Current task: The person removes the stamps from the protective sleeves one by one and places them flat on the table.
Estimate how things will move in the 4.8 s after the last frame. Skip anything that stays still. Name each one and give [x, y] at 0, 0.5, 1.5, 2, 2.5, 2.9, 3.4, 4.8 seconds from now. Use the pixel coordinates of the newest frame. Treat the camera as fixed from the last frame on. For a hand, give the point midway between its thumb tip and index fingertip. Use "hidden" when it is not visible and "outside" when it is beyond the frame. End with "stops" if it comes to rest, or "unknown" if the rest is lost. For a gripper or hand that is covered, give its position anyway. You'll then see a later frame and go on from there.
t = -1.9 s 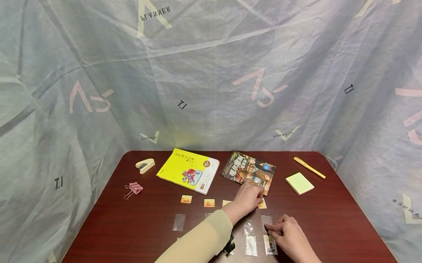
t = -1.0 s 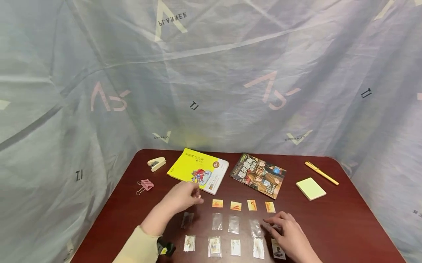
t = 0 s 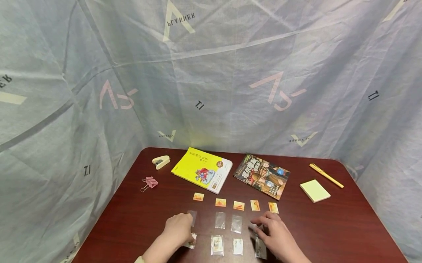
white stamp with yellowish figure: [191, 240] [199, 233] [221, 221] [221, 221] [221, 221] [222, 220] [228, 215] [193, 238]
clear plastic sleeve: [191, 240] [199, 233] [221, 221] [222, 221] [221, 221] [221, 222] [218, 220] [183, 253]
left hand: [194, 237] [201, 228] [223, 214] [225, 213] [225, 215] [225, 216] [216, 220] [177, 256]
right hand: [255, 227] [244, 224] [230, 217] [231, 217] [229, 217] [229, 219] [235, 213] [202, 240]

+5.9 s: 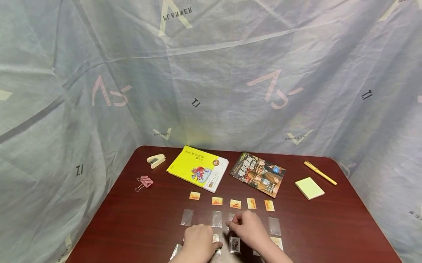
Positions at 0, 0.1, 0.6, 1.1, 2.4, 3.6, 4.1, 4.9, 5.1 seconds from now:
white stamp with gray figure: [217, 243] [217, 243] [219, 242] [220, 242] [230, 232] stops
clear plastic sleeve: [217, 245] [217, 245] [220, 242] [220, 242] [231, 232] [229, 226] [229, 226] [227, 229] [227, 230]
left hand: [217, 243] [218, 244] [216, 244] [215, 241] [233, 231] [231, 228] [230, 228] [233, 229] [232, 235]
right hand: [232, 226] [235, 227] [243, 228] [242, 228] [237, 225] [238, 222] [237, 222] [234, 227] [235, 228]

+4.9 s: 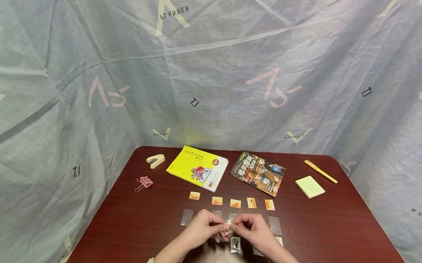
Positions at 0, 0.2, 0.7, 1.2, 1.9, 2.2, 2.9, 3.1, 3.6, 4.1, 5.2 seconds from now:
white stamp with gray figure: [227, 228] [229, 229] [236, 218] [226, 223] [214, 236] [214, 237] [216, 238] stops
clear plastic sleeve: [226, 229] [226, 230] [213, 223] [209, 241] [214, 254] [214, 255] hidden hidden hidden hidden [212, 256]
white stamp with reddish figure: [235, 245] [235, 245] [235, 245] [235, 245] [235, 245] [235, 245] [235, 245] [238, 242] [241, 245] [239, 245] [236, 227]
clear plastic sleeve: [235, 245] [235, 245] [235, 245] [235, 245] [235, 245] [235, 245] [235, 245] [238, 242] [241, 245] [239, 245] [236, 227]
left hand: [232, 229] [231, 235] [220, 228] [212, 236] [210, 254] [210, 254] [234, 239] [239, 239] [240, 244] [242, 240] [237, 224]
right hand: [234, 227] [235, 228] [242, 220] [231, 224] [222, 237] [222, 237] [246, 225] [253, 227] [261, 229] [253, 227] [245, 222]

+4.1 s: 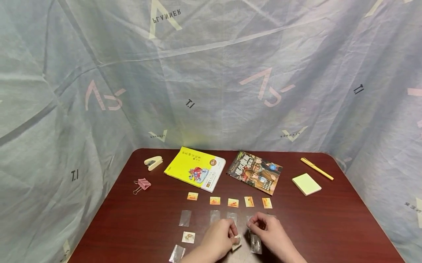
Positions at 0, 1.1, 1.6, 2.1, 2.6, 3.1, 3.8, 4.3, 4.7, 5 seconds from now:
white stamp with reddish figure: [236, 243] [232, 225] [233, 227] [237, 225] [242, 218] [240, 224] [231, 239] stops
clear plastic sleeve: [236, 243] [232, 225] [233, 227] [235, 227] [230, 226] [231, 238] [233, 255] [234, 259] stops
left hand: [239, 238] [234, 222] [235, 224] [234, 225] [232, 230] [232, 251] outside [237, 250] [240, 242] [240, 243]
right hand: [251, 225] [241, 221] [239, 226] [244, 224] [249, 218] [246, 227] [240, 242] [254, 240] [258, 248] [259, 247]

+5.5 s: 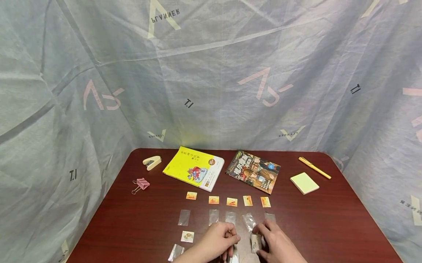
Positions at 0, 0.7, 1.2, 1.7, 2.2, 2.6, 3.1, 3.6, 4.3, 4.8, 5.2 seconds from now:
white stamp with pale drawing: [256, 243] [247, 231] [239, 224] [239, 225] [238, 224] [239, 225] [238, 225] [238, 223] [237, 223] [237, 225] [238, 229]
clear plastic sleeve: [256, 243] [247, 231] [239, 224] [239, 225] [238, 224] [239, 225] [238, 225] [238, 223] [237, 223] [237, 225] [239, 229]
left hand: [240, 241] [246, 229] [240, 225] [239, 229] [238, 229] [238, 229] [238, 230] [237, 229] [238, 223] [240, 223] [241, 227]
right hand: [257, 243] [251, 225] [246, 217] [244, 218] [246, 219] [246, 219] [245, 222] [245, 223] [245, 223] [246, 220] [248, 220]

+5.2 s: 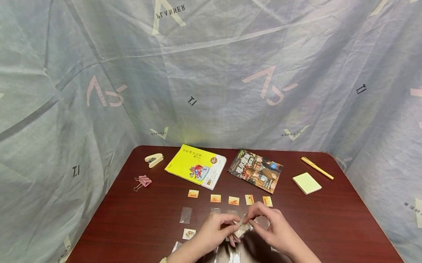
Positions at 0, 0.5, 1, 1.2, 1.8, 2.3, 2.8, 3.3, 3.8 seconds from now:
white stamp with pale drawing: [241, 229] [240, 232] [243, 234] [246, 232] [260, 221] [253, 234] [254, 240] stops
clear plastic sleeve: [241, 229] [240, 232] [242, 234] [243, 234] [242, 237] [249, 257] [254, 257] [255, 261] [255, 261]
left hand: [244, 226] [245, 229] [243, 232] [242, 231] [241, 236] [250, 258] outside [252, 255] [243, 238]
right hand: [251, 219] [250, 223] [251, 230] [252, 228] [266, 221] [261, 234] [265, 241] [282, 236] [281, 246]

